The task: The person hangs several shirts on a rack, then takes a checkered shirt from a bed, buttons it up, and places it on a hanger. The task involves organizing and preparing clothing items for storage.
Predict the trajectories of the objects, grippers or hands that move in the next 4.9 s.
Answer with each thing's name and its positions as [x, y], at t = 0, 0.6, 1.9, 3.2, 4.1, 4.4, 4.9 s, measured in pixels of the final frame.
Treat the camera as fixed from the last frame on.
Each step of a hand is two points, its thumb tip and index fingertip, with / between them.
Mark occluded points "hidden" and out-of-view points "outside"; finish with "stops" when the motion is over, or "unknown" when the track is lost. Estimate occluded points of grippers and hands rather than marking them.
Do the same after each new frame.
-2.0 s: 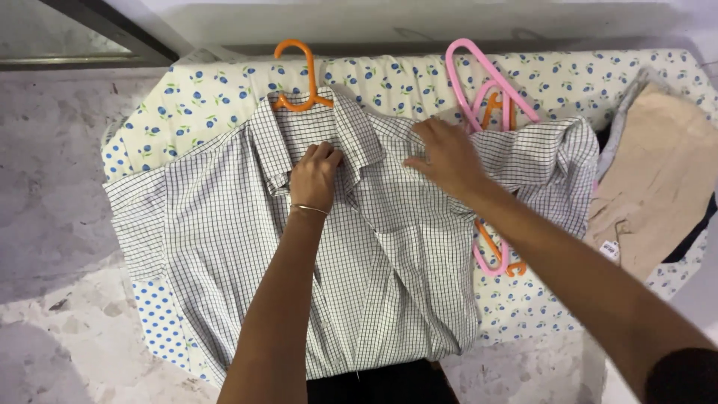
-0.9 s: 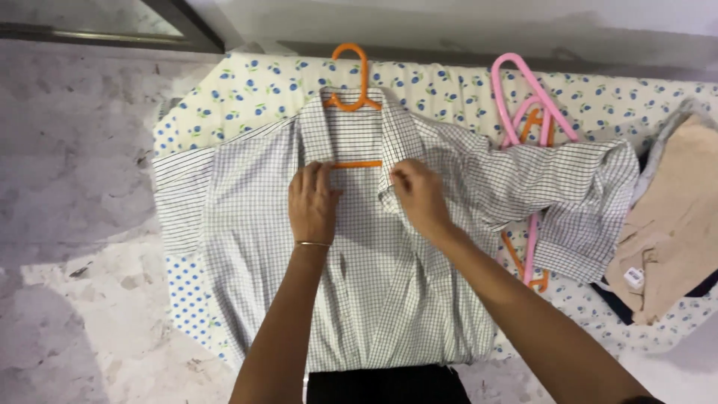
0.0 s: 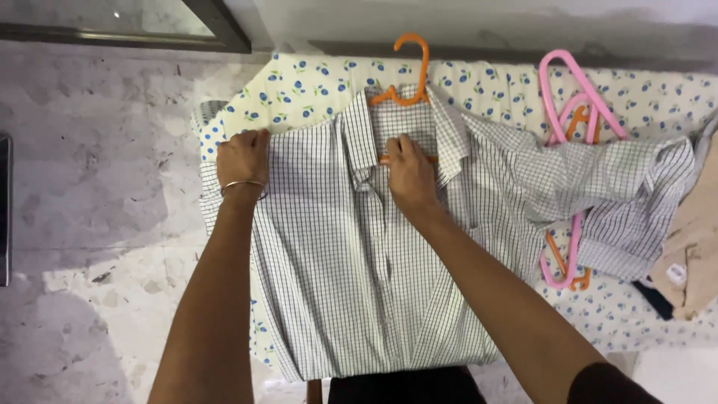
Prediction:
white checkered shirt: [393, 236] [383, 234] [354, 215] [355, 206] [350, 208] stops
orange plastic hanger: [417, 97] [409, 95] [355, 69] stops
left hand: [263, 127]/[260, 142] [275, 135]/[262, 130] [327, 263]/[318, 241] [328, 168]/[323, 158] [340, 165]/[338, 161] stops
right hand: [388, 158]/[391, 152] [381, 160]/[381, 155] [393, 251]/[402, 237] [348, 165]/[358, 161] [350, 166]/[352, 161] stops

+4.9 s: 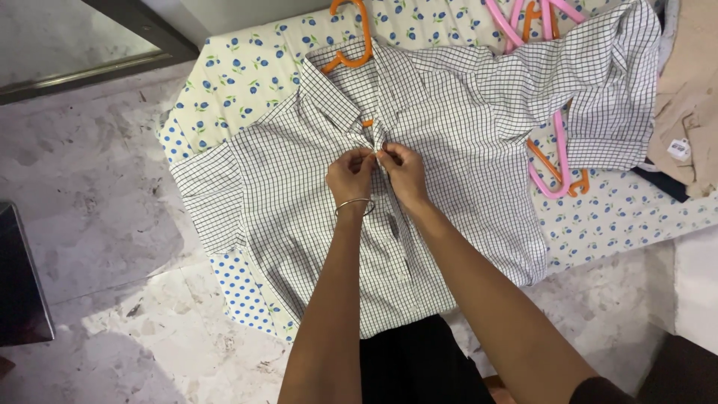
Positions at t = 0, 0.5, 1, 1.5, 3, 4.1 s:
left hand: [371, 155]/[370, 152] [370, 159]/[370, 153] [371, 157]/[365, 153] [361, 155]/[360, 154] [367, 155]/[364, 157] [359, 171]/[359, 164]
right hand: [379, 152]/[375, 151] [380, 158]/[379, 153] [378, 158]/[375, 152] [370, 153]/[368, 152] [372, 165]/[376, 150] [374, 168]/[381, 158]

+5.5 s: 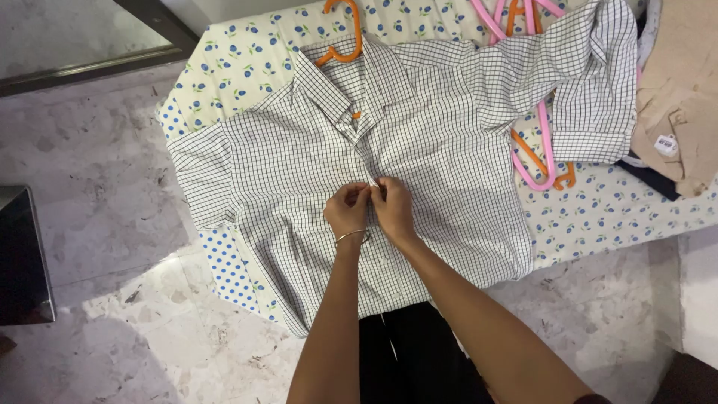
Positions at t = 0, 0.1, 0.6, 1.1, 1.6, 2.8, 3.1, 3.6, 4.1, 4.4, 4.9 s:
left hand: [366, 189]/[364, 185] [365, 189]/[363, 186] [364, 191]/[363, 187] [359, 191]/[359, 188] [361, 188]/[355, 188] [361, 194]/[360, 198] [359, 193]/[359, 194] stops
right hand: [372, 186]/[374, 185] [372, 186]/[374, 184] [372, 190]/[372, 184] [371, 187]/[369, 183] [368, 191]/[366, 184] [369, 204]/[368, 188] [369, 197]/[367, 189] [371, 196]/[368, 188] [367, 199]/[363, 188] [368, 197]/[365, 188] [371, 194]/[368, 187]

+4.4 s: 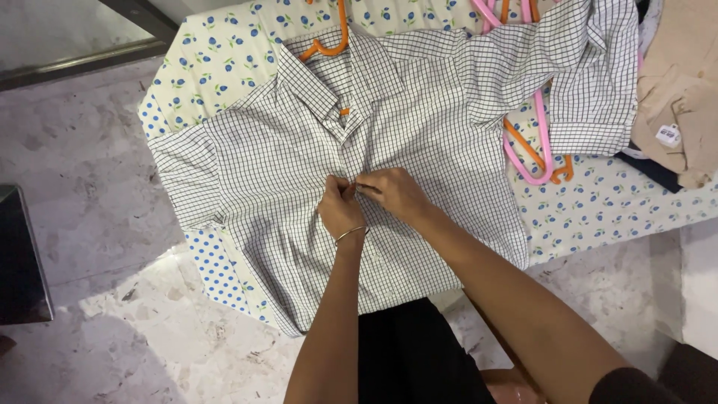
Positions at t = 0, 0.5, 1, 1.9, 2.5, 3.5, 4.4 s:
white checkered shirt: [359, 180] [357, 181] [354, 173] [348, 176] [350, 179] [328, 143] [325, 151]
left hand: [347, 186]/[347, 191] [351, 184]/[348, 186] [353, 210]/[352, 205] [356, 222]/[347, 216] [355, 212]/[353, 214] [338, 177]/[336, 173] [323, 161]/[325, 156]
right hand: [360, 189]/[357, 181] [363, 187]/[361, 179] [371, 207]/[381, 206] [371, 219]/[374, 213] [370, 215]/[371, 214] [346, 173]/[349, 171] [331, 162]/[330, 156]

